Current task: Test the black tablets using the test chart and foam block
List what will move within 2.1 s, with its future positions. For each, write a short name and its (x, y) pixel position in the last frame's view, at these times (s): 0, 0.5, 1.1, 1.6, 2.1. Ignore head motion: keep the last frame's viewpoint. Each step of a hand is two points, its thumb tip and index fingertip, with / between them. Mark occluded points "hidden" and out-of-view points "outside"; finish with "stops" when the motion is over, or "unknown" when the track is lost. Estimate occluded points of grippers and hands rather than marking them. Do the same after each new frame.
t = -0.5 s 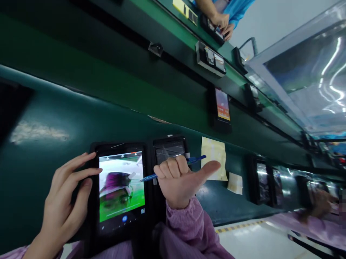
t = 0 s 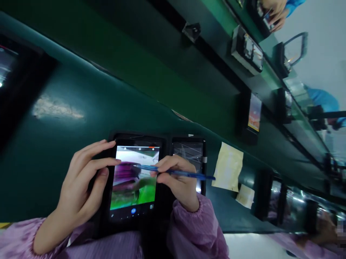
blue pen: (174, 172) (186, 188) stops
right hand: (160, 174)/(159, 172) (154, 168)/(169, 185) stops

